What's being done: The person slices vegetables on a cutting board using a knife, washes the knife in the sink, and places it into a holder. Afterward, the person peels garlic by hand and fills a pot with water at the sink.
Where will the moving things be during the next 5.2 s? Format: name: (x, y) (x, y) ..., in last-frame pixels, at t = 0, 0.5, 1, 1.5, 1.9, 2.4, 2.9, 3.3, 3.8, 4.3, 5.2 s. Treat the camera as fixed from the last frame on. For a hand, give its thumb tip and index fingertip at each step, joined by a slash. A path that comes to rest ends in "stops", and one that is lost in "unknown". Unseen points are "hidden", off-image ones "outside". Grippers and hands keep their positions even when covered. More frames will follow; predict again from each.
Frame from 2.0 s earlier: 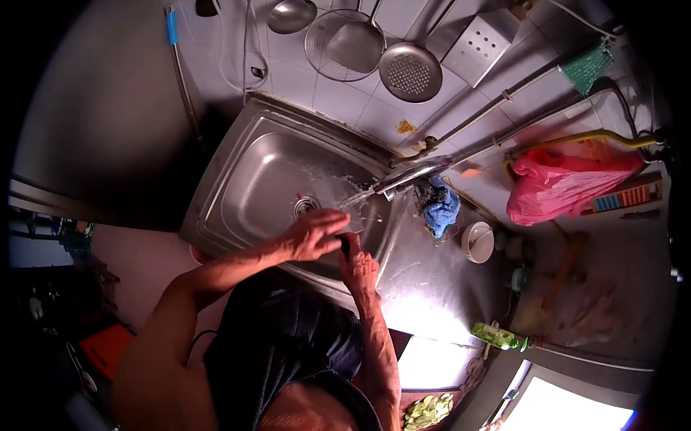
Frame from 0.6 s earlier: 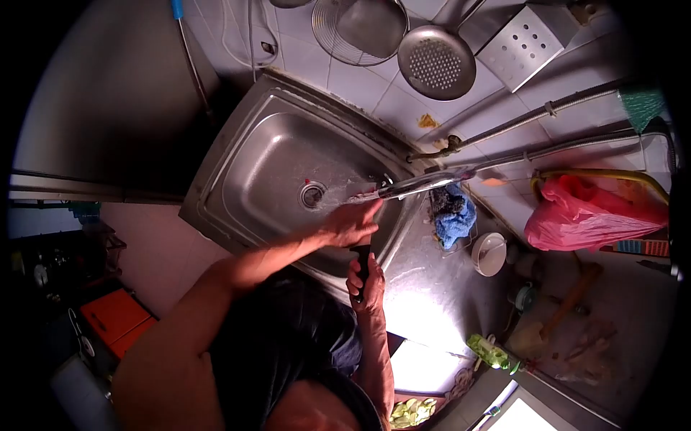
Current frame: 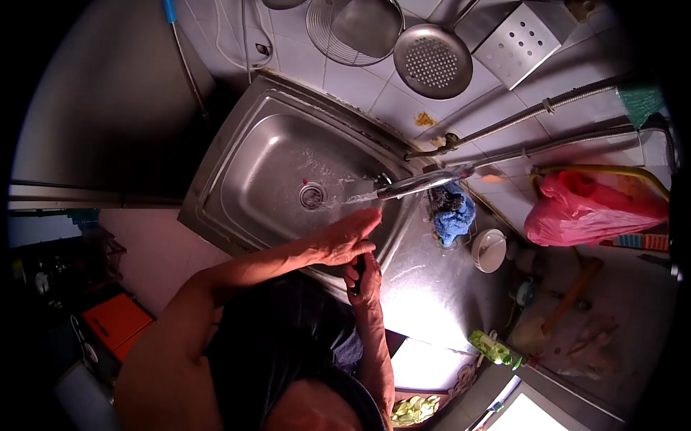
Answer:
cleaver with black handle: (357, 256) (381, 251) (385, 272) (368, 272) (376, 291) (382, 406) outside outside outside outside outside
left hand: (370, 247)/(379, 215) (371, 214)/(372, 204) (387, 212)/(394, 192) (343, 261)/(339, 262) (368, 277)/(370, 280) (378, 390)/(381, 388) outside outside outside outside outside
right hand: (370, 249)/(359, 251) (368, 291)/(379, 274) (370, 310)/(383, 296) (352, 314)/(364, 299) (351, 330)/(373, 321) (348, 427)/(357, 421) outside outside outside outside outside

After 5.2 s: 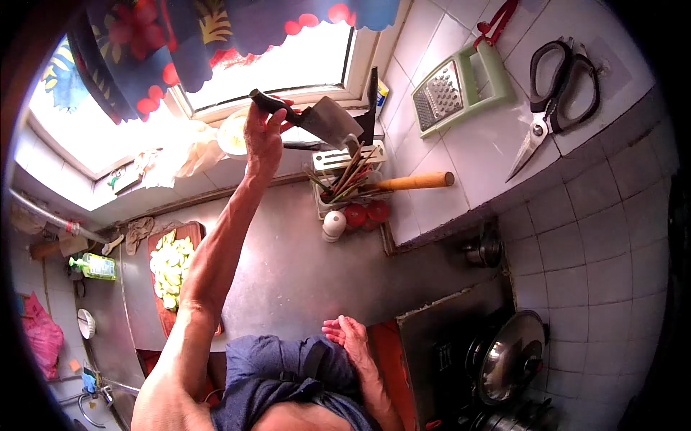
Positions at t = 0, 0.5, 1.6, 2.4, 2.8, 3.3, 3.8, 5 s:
cleaver with black handle: (324, 121) (327, 130) (336, 142) hidden hidden hidden hidden hidden
left hand: (284, 110)/(281, 99) (301, 110)/(300, 100) (303, 289)/(306, 282) (313, 409)/(310, 404) outside outside outside outside
right hand: (342, 316)/(333, 322) (340, 314)/(332, 319) (308, 338)/(305, 334) (281, 423)/(282, 416) outside outside outside unknown

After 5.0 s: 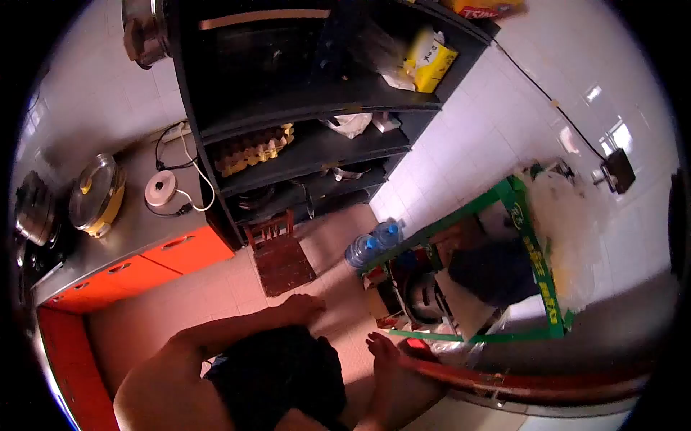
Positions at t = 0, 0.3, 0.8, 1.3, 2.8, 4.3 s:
small garlic clove: hidden hidden hidden hidden (432, 285) (203, 424)
left hand: (319, 314)/(322, 310) (325, 264)/(322, 261) (367, 115)/(366, 113) (342, 81)/(338, 86) (424, 285)/(430, 282) (206, 429)/(203, 428)
right hand: (375, 339)/(372, 333) (372, 332)/(366, 330) (413, 327)/(406, 330) (422, 299)/(416, 303) (444, 286)/(432, 290) (206, 427)/(210, 423)

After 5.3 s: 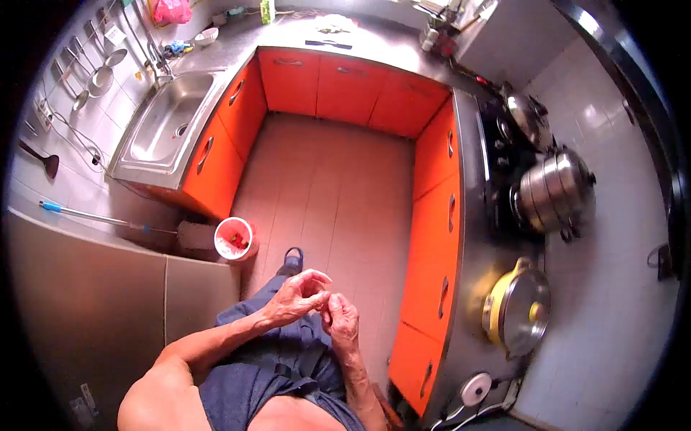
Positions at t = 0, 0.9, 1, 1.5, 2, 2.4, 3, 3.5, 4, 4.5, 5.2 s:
cleaver with black handle: hidden (438, 11) (438, 11) (438, 11) (438, 11) (438, 11) (439, 8) outside (380, 17) (361, 23) (354, 32)
small garlic clove: (326, 296) (366, 79) (372, 59) (346, 30) (342, 21) (349, 18) (346, 20) (340, 28) (341, 28) (340, 30) (337, 33)
left hand: (327, 293)/(328, 293) (364, 78)/(363, 78) (370, 56)/(370, 56) (345, 29)/(344, 31) (342, 21)/(340, 22) (350, 18)/(346, 19) (346, 18)/(343, 20) (340, 27)/(337, 29) (341, 29)/(339, 28) (340, 31)/(342, 29) (338, 35)/(338, 35)
right hand: (332, 295)/(323, 309) (370, 77)/(365, 84) (373, 59)/(371, 65) (364, 44)/(358, 49) (396, 20)/(394, 20) (439, 1)/(439, 1) (446, 4)/(448, 5) outside (396, 15)/(399, 20) (378, 24)/(380, 23) (376, 32)/(377, 32)

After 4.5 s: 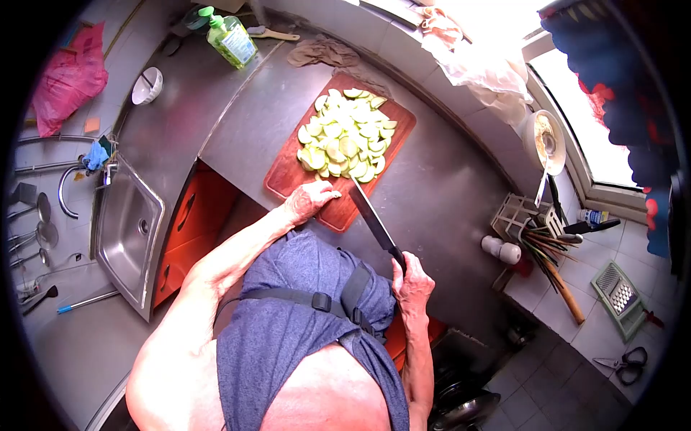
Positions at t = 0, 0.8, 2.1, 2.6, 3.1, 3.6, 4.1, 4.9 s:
cleaver with black handle: (373, 219) (355, 218) (359, 228) (353, 225) (344, 218) (338, 210) (344, 218) (339, 212)
left hand: (329, 199)/(338, 195) (324, 203)/(327, 199) (328, 205)/(331, 201) (323, 208)/(327, 203) (320, 209)/(330, 203) (323, 216)/(326, 211) (320, 205)/(324, 201) (318, 203)/(321, 199)
right hand: (396, 261)/(405, 255) (390, 254)/(390, 258) (382, 263)/(387, 263) (384, 260)/(390, 261) (380, 255)/(382, 254) (374, 247)/(377, 248) (374, 257)/(380, 254) (375, 246)/(379, 245)

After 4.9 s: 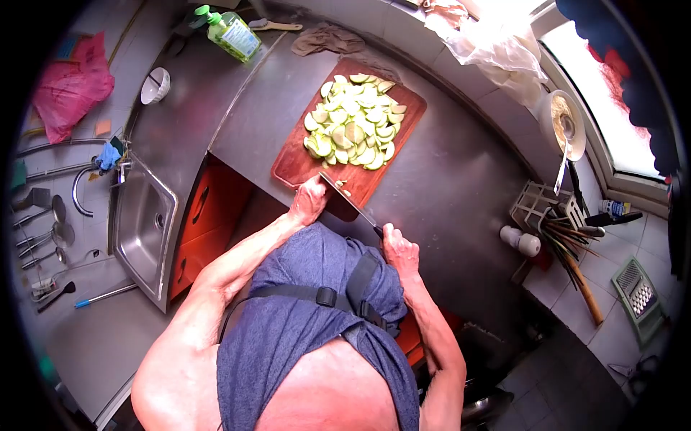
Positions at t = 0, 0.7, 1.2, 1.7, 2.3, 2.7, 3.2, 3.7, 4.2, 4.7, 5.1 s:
cleaver with black handle: (349, 200) (357, 210) (362, 209) (454, 217) (574, 243) (614, 233) (610, 228) (598, 225) (588, 223) (596, 220) hidden
left hand: (327, 191)/(330, 188) (345, 194)/(335, 187) (331, 157)/(322, 163) (304, 155)/(304, 157) (293, 155)/(285, 147) (294, 154)/(285, 146) (294, 154)/(285, 146) (294, 155)/(285, 146) (294, 154)/(285, 146) (289, 152)/(282, 146) (319, 211)/(321, 207)
right hand: (386, 236)/(390, 235) (391, 233)/(393, 237) (402, 245)/(406, 246) (437, 256)/(430, 265) (555, 307)/(571, 300) (628, 275)/(633, 269) (628, 240)/(628, 247) (631, 236)/(630, 241) (606, 231)/(608, 229) (615, 226)/(620, 215) (386, 265)/(399, 252)

